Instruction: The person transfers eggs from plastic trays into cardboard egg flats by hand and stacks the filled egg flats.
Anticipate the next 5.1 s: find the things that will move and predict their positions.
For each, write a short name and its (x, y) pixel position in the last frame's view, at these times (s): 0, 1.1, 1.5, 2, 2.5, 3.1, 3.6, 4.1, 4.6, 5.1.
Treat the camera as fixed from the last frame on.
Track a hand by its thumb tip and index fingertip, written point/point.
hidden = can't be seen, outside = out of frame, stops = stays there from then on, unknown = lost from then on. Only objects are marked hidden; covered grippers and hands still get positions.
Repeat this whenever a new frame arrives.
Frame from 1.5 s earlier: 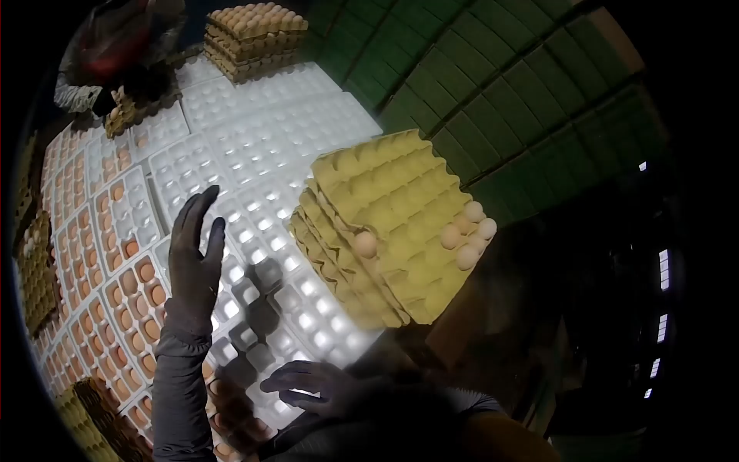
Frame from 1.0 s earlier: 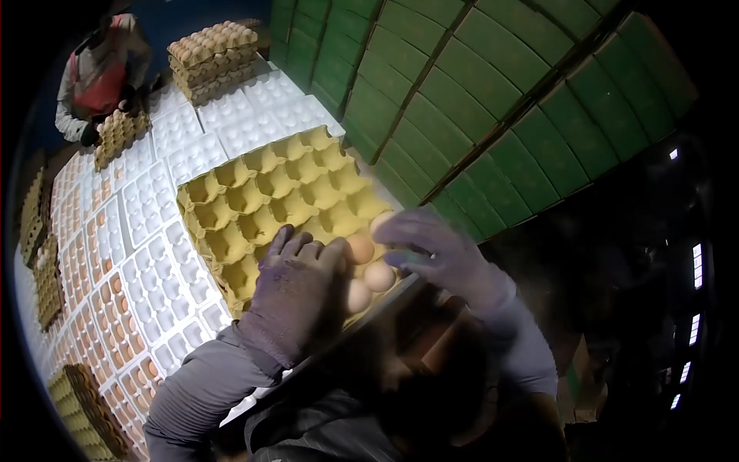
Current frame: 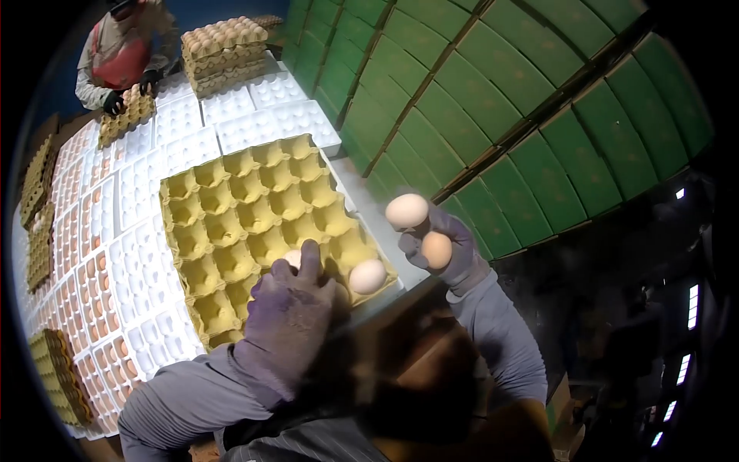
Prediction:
yellow-green cardboard egg flat: (263, 231) (263, 231) (263, 231) (255, 247) hidden hidden hidden hidden hidden hidden
handful of eggs: (296, 261) (159, 386) (157, 379) (160, 396) stops
handful of eggs: (420, 229) (182, 392) hidden hidden hidden (188, 384) stops
handful of eggs: hidden hidden hidden hidden hidden (103, 261) (168, 226) (155, 224) (155, 235) (130, 233)
handful of eggs: hidden hidden hidden hidden hidden hidden (214, 207) (203, 209) (208, 223) (216, 244)
left hand: (319, 299)/(321, 283) (165, 402)/(155, 385) (158, 367)/(145, 344) (189, 317)/(174, 276) unknown
right hand: (434, 210)/(403, 206) (185, 406)/(176, 393) (175, 368)/(158, 350) (298, 334)/(285, 324) (122, 401)/(94, 395) (137, 419)/(112, 405) (226, 307)/(209, 287) (208, 209)/(193, 193) (211, 234)/(215, 212) (227, 267)/(220, 243)

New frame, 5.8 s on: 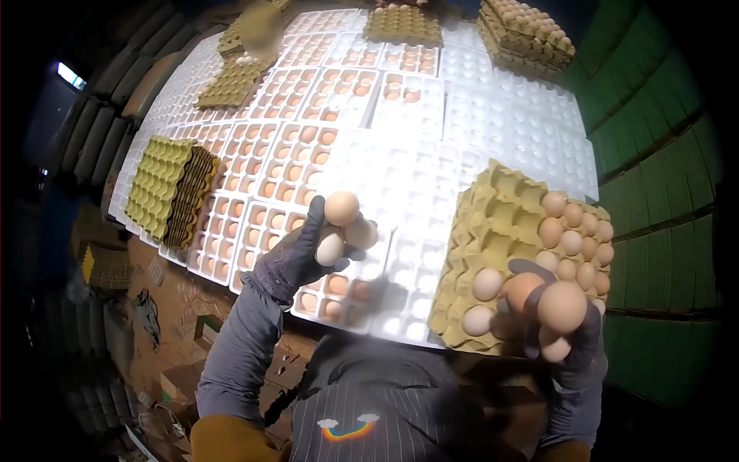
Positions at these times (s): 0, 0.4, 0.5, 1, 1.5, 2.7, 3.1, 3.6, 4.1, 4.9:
handful of eggs: (343, 229) (307, 247) (308, 234) (329, 223) hidden hidden hidden hidden (323, 235) hidden
handful of eggs: (548, 310) (376, 262) (372, 258) (365, 242) hidden hidden hidden hidden (363, 247) hidden
handful of eggs: hidden hidden hidden hidden (482, 294) (518, 249) (459, 200) (394, 154) (328, 197) (324, 175)
handful of eggs: hidden hidden hidden hidden (511, 300) (545, 314) (596, 202) (588, 197) (377, 205) hidden
left hand: (322, 199)/(353, 216) (312, 262)/(315, 242) (315, 253)/(321, 235) (344, 227)/(343, 201) (389, 236)/(399, 220) (517, 249)/(537, 224) (562, 219)/(553, 198) (356, 126)/(403, 141) (322, 185)/(336, 191) (340, 170)/(339, 154)
right hand: (557, 290)/(520, 281) (362, 278)/(373, 258) (361, 271)/(363, 253) (363, 234)/(367, 209) (438, 346)/(444, 325) (546, 321)/(541, 300) (584, 228)/(589, 208) (582, 217)/(582, 188) (385, 204)/(388, 200) (350, 159)/(349, 155)

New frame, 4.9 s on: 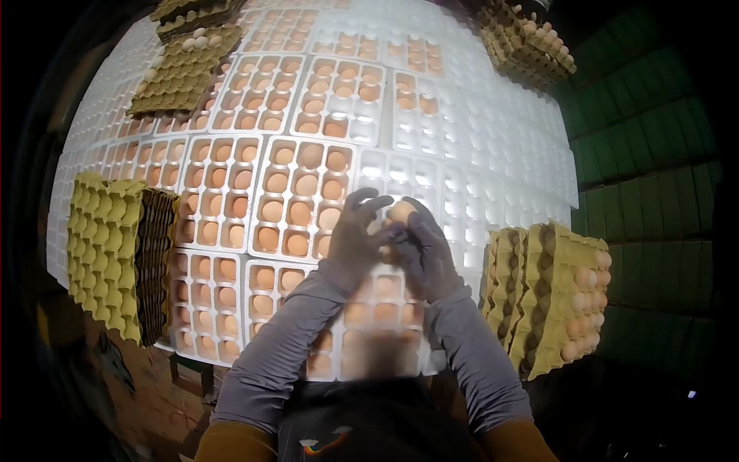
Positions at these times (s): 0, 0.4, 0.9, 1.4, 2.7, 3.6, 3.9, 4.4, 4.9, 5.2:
pale brown egg: (401, 213) (319, 132) (203, 61) (197, 65) stops
handful of eggs: hidden hidden hidden hidden (587, 250) (592, 265) (531, 278) (364, 219) (379, 193) (376, 177)
handful of eggs: hidden hidden hidden hidden (598, 256) (591, 264) (613, 269) (446, 219) (421, 196) (421, 189)
left hand: (393, 225)/(383, 199) (371, 218)/(358, 189) (318, 163)/(298, 145) (323, 172)/(309, 149) (606, 256)/(604, 243) (612, 282)/(604, 271) (570, 278)/(555, 271) (391, 239)/(377, 214) (388, 193)/(389, 174) (391, 149)/(389, 122)
right hand: (416, 217)/(400, 204) (308, 149)/(314, 124) (193, 67)/(196, 60) (286, 282)/(275, 258) (614, 263)/(613, 243) (601, 285)/(606, 274) (628, 272)/(614, 267) (454, 233)/(460, 221) (420, 182)/(419, 166) (430, 170)/(438, 142)

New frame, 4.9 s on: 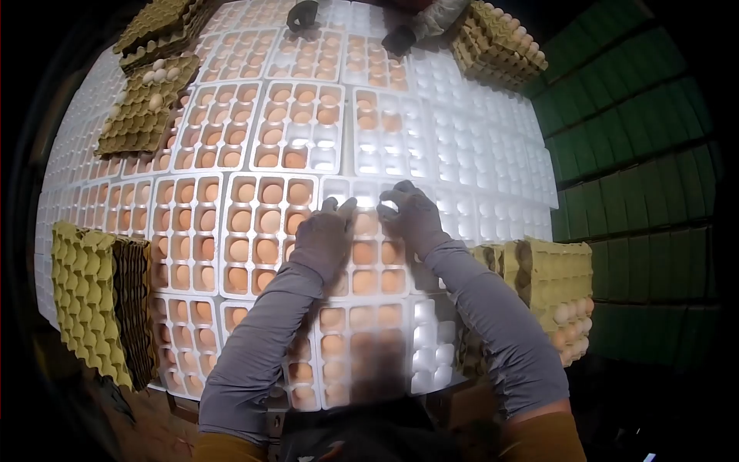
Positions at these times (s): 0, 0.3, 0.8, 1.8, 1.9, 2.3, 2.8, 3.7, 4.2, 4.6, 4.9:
handful of eggs: (344, 222) (340, 205) (340, 205) (340, 205) (340, 205) (340, 205) (340, 205) hidden hidden hidden hidden
handful of eggs: hidden hidden (580, 333) (563, 342) (564, 343) (553, 341) (490, 345) (326, 123) (323, 139) hidden hidden
handful of eggs: hidden hidden (595, 332) (574, 326) (587, 328) (567, 337) (593, 342) (366, 143) (368, 154) hidden hidden
left hand: (352, 224)/(352, 203) (350, 178)/(346, 149) (541, 301)/(553, 285) (558, 351)/(563, 328) (562, 352)/(563, 330) (554, 363)/(559, 349) (497, 342)/(491, 324) (326, 116)/(326, 103) (311, 118)/(308, 98) (487, 273)/(507, 249) (587, 317)/(594, 303)
right hand: (384, 208)/(383, 191) (394, 195)/(400, 164) (465, 423)/(453, 416) (574, 340)/(574, 328) (589, 338)/(586, 325) (565, 354)/(571, 341) (610, 356)/(583, 337) (366, 140)/(361, 128) (374, 139)/(376, 124) (569, 330)/(569, 319) (589, 314)/(592, 298)

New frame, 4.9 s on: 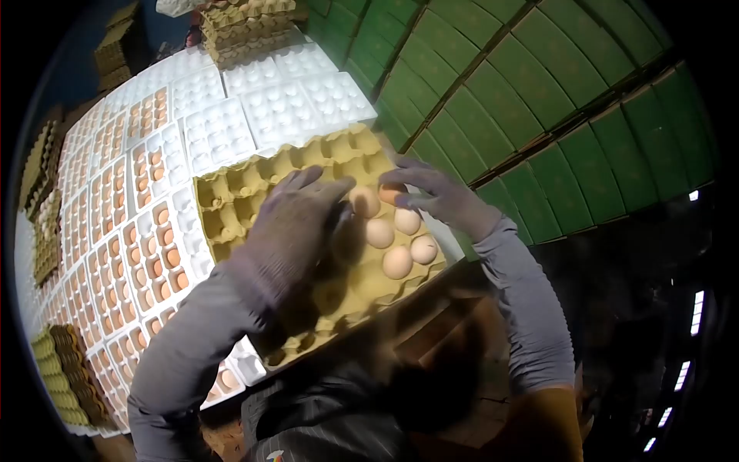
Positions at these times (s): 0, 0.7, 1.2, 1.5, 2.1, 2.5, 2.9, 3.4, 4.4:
handful of eggs: (360, 210) (386, 231) (408, 257) (241, 286) (141, 188) (130, 206) hidden hidden hidden
handful of eggs: (395, 196) (424, 211) (424, 243) (423, 200) (156, 167) (161, 162) (157, 174) (153, 192) hidden
left hand: (336, 211)/(342, 183) (378, 237)/(372, 213) (397, 269)/(394, 238) (194, 255)/(261, 256) (144, 195)/(139, 185) (133, 208)/(129, 195) (147, 206)/(142, 193) (169, 235)/(165, 218) unknown
right hand: (399, 203)/(386, 178) (419, 204)/(405, 195) (435, 257)/(427, 233) (432, 181)/(396, 192) (160, 170)/(167, 161) (165, 169)/(164, 161) (172, 203)/(163, 196) (341, 114)/(340, 109) (112, 417)/(88, 381)

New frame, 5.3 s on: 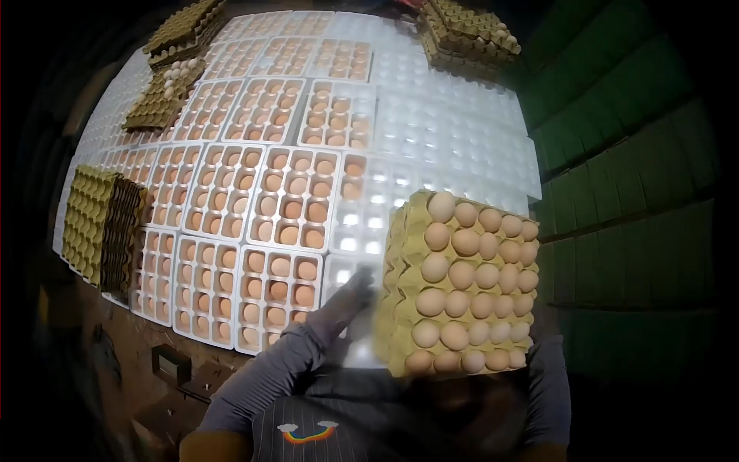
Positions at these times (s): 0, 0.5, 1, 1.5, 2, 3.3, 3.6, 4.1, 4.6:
stack of filled egg flats: (468, 285) (452, 285) (232, 269) (200, 275) stops
handful of eggs: hidden hidden hidden (136, 217) (107, 225) (117, 280) (99, 300) (376, 211) (377, 170)
handful of eggs: hidden hidden hidden (157, 209) (143, 205) (150, 257) (140, 262) (431, 219) (402, 188)
left hand: (363, 273)/(369, 271) (388, 276)/(406, 266) (170, 278)/(184, 257) (113, 233)/(113, 214) (102, 207)/(113, 198) (89, 271)/(117, 265) (83, 279)/(115, 272) (393, 232)/(378, 205) (380, 170)/(379, 155)
right hand: (537, 297)/(535, 289) (526, 304)/(528, 296) (314, 292)/(318, 266) (224, 209)/(231, 192) (133, 195)/(137, 178) (146, 262)/(150, 249) (148, 266)/(150, 246) (420, 232)/(430, 215) (402, 178)/(399, 165)

